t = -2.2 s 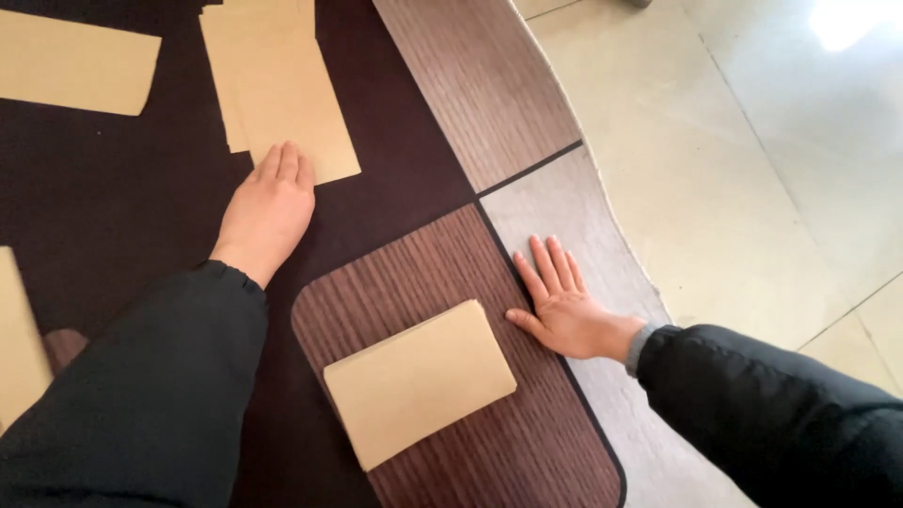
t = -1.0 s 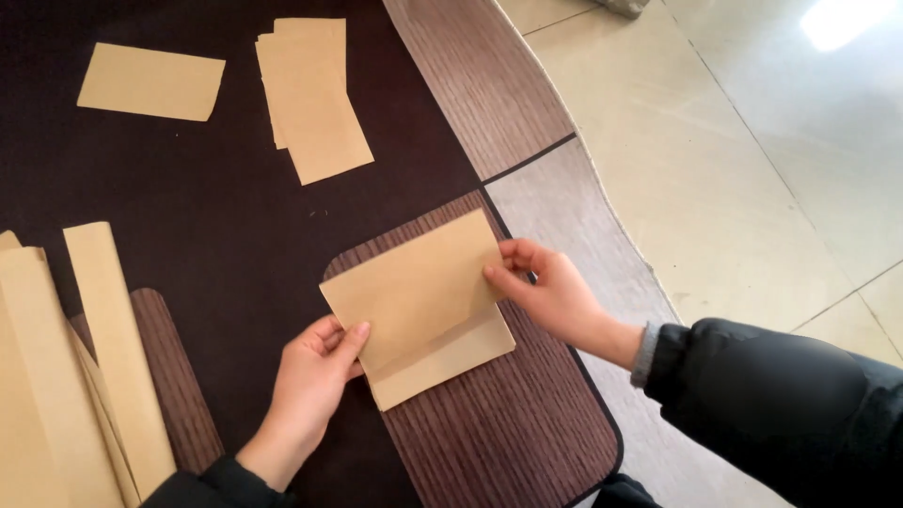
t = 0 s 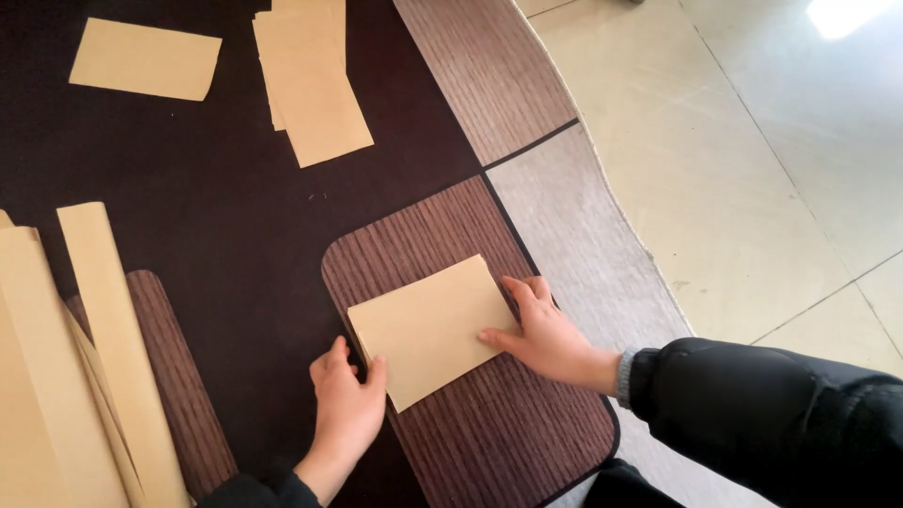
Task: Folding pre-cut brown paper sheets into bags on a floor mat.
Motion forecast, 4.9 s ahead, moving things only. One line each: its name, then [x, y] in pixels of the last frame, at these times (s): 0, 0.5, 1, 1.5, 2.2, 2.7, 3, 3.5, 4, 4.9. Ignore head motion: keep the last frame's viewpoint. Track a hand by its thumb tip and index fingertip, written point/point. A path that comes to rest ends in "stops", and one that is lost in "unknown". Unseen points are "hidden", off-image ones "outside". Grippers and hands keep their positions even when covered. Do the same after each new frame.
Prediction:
brown paper sheet: [319, 104] [319, 104] [319, 104] [319, 104] [319, 104] [319, 104] [319, 104] [308, 83] [340, 120] [437, 334]
left hand: [378, 362]/[336, 346] [385, 363]/[342, 326] [430, 398]/[402, 283] [414, 387]/[399, 286] [413, 381]/[398, 286] [368, 233]/[361, 202] [316, 153]/[318, 140] [311, 156]/[313, 158] [324, 175]/[315, 178] [374, 366]/[365, 343]
right hand: [485, 336]/[507, 281] [506, 314]/[512, 280] [508, 306]/[511, 275] [469, 359]/[465, 275] [460, 375]/[443, 296] [483, 341]/[452, 320] [483, 341]/[448, 321] [483, 339]/[445, 318] [477, 322]/[460, 308] [497, 320]/[492, 300]

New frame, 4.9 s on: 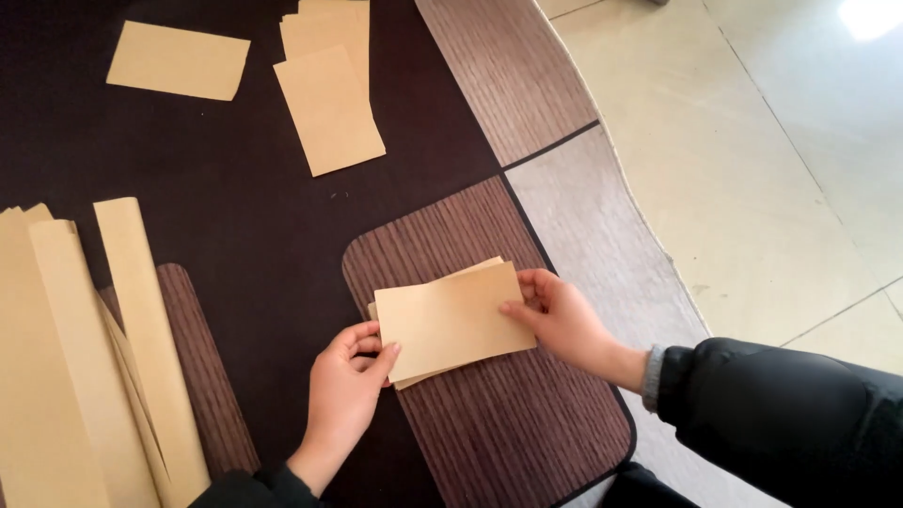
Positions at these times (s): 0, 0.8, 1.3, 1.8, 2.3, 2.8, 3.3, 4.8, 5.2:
brown paper sheet: [453, 322] [453, 345] [453, 345] [453, 345] [453, 345] [453, 345] hidden hidden hidden
brown paper sheet: [329, 110] [329, 110] [329, 110] [320, 112] [395, 176] [442, 305] [451, 331] [453, 335] [460, 335]
left hand: [393, 350]/[384, 329] [359, 328]/[351, 322] [330, 191]/[330, 183] [319, 180]/[316, 185] [359, 232]/[352, 227] [382, 358]/[384, 350] [398, 383]/[379, 364] [454, 411]/[425, 292] [450, 407]/[419, 290]
right hand: [510, 307]/[505, 288] [538, 293]/[543, 257] [540, 308]/[543, 256] [536, 308]/[538, 256] [539, 301]/[540, 253] [535, 280]/[516, 286] [527, 325]/[523, 307] [523, 377]/[474, 277] [535, 380]/[474, 269]

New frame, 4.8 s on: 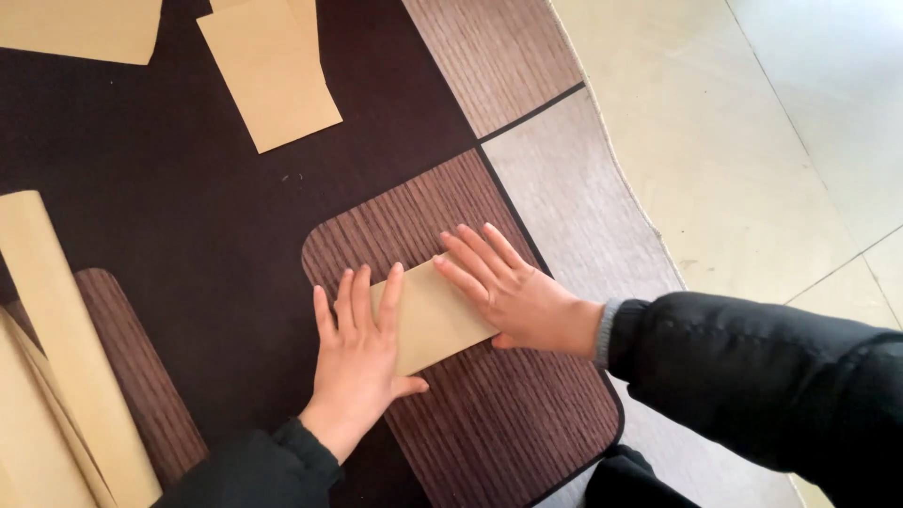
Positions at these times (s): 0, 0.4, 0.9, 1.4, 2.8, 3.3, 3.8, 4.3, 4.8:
brown paper sheet: [269, 75] [269, 75] [269, 75] [275, 85] [423, 357] [422, 383] stops
brown paper sheet: hidden hidden hidden hidden [286, 162] [286, 162] [286, 162] [292, 171] [402, 320]
left hand: [426, 395]/[391, 271] [421, 391]/[383, 269] [290, 166]/[276, 117] [293, 154]/[292, 156] [369, 373]/[356, 370] [331, 351]/[311, 363] [313, 242]/[304, 215] [308, 243]/[304, 248] [365, 374]/[360, 346]
right hand: [498, 355]/[445, 252] [511, 360]/[445, 244] [514, 258]/[521, 193] [516, 255]/[519, 194] [495, 325]/[506, 277] [522, 299]/[534, 265] [519, 316]/[527, 253] [517, 316]/[524, 251] [508, 280]/[483, 258]

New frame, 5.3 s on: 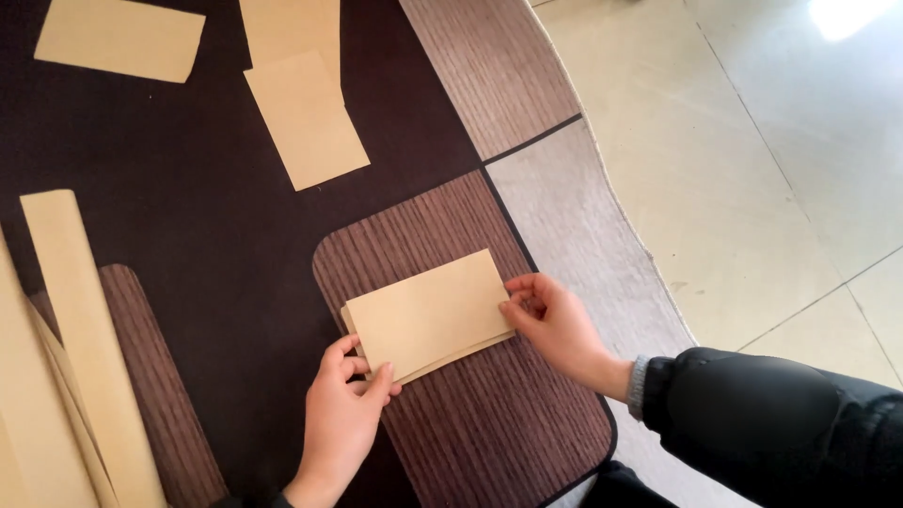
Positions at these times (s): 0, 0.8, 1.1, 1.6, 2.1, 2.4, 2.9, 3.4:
brown paper sheet: [429, 315] [434, 311] [433, 317] [438, 323] [443, 339] [443, 339] [443, 339] hidden
brown paper sheet: [306, 120] [306, 120] [306, 120] [306, 120] [297, 102] [318, 107] [448, 238] [464, 339]
left hand: [386, 372]/[358, 342] [415, 384]/[357, 316] [410, 382]/[336, 305] [412, 396]/[390, 280] [326, 210]/[322, 168] [328, 197]/[328, 190] [394, 290]/[393, 270] [403, 384]/[375, 351]
right hand: [510, 309]/[508, 290] [497, 358]/[506, 270] [493, 356]/[507, 248] [504, 361]/[449, 260] [521, 287]/[545, 210] [513, 283]/[536, 207] [526, 221]/[509, 208] [522, 309]/[517, 278]

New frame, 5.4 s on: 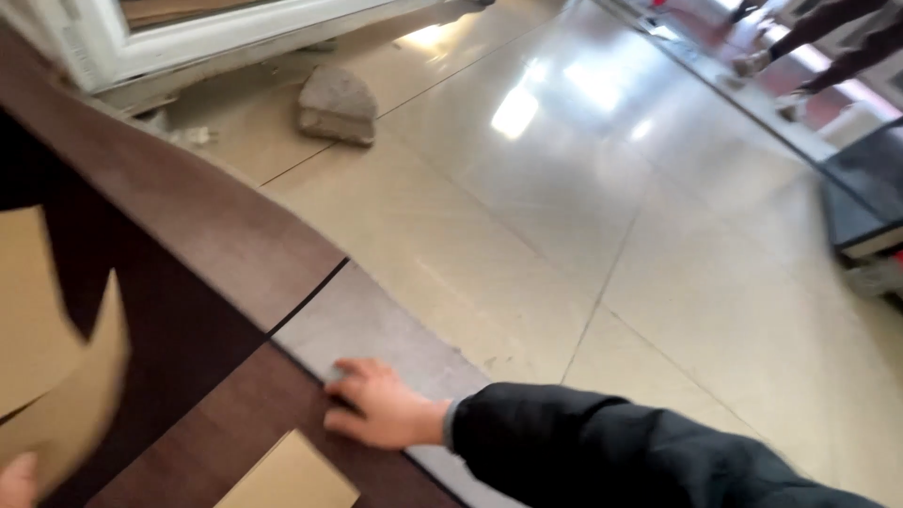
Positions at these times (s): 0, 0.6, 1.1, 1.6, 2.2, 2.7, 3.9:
brown paper sheet: [73, 395] outside outside outside outside outside hidden
left hand: [70, 484]/[52, 488] outside outside [11, 445]/[17, 417] outside outside/[3, 500] outside
right hand: [337, 435]/[327, 392] [316, 466]/[316, 460] [333, 461]/[345, 429] outside/[354, 419] outside/[322, 422] [283, 403]/[273, 362] [319, 463]/[313, 421]

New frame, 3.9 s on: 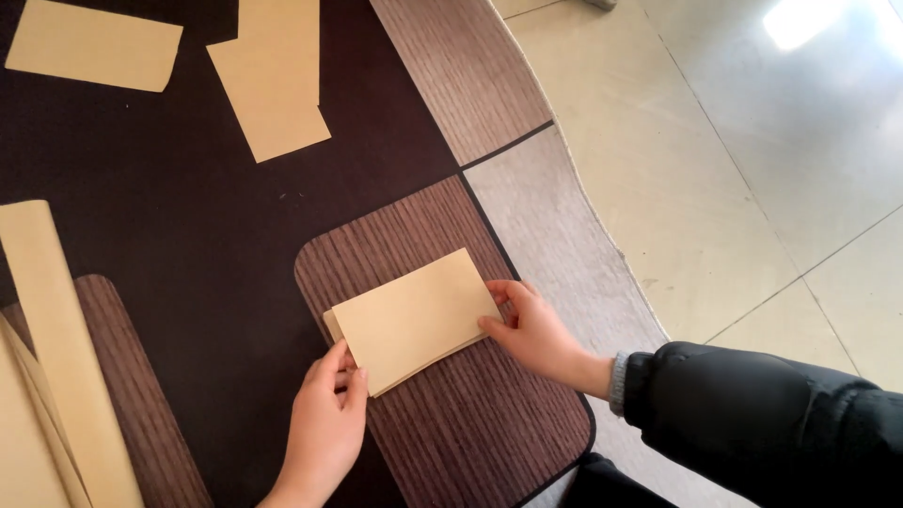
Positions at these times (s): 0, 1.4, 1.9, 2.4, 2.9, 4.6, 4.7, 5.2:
brown paper sheet: [268, 95] [268, 95] [268, 95] [268, 95] [257, 96] [428, 287] [423, 288] [419, 286]
left hand: [360, 378]/[352, 350] [403, 400]/[360, 283] [396, 390]/[381, 281] [369, 295]/[303, 206] [278, 179]/[270, 146] [358, 333]/[335, 327] [363, 333]/[341, 325] [370, 337]/[351, 328]
right hand: [490, 323]/[489, 289] [477, 369]/[487, 281] [478, 347]/[494, 302] [507, 347]/[510, 245] [493, 317]/[515, 211] [499, 294]/[495, 272] [497, 292]/[494, 272] [490, 283]/[490, 268]

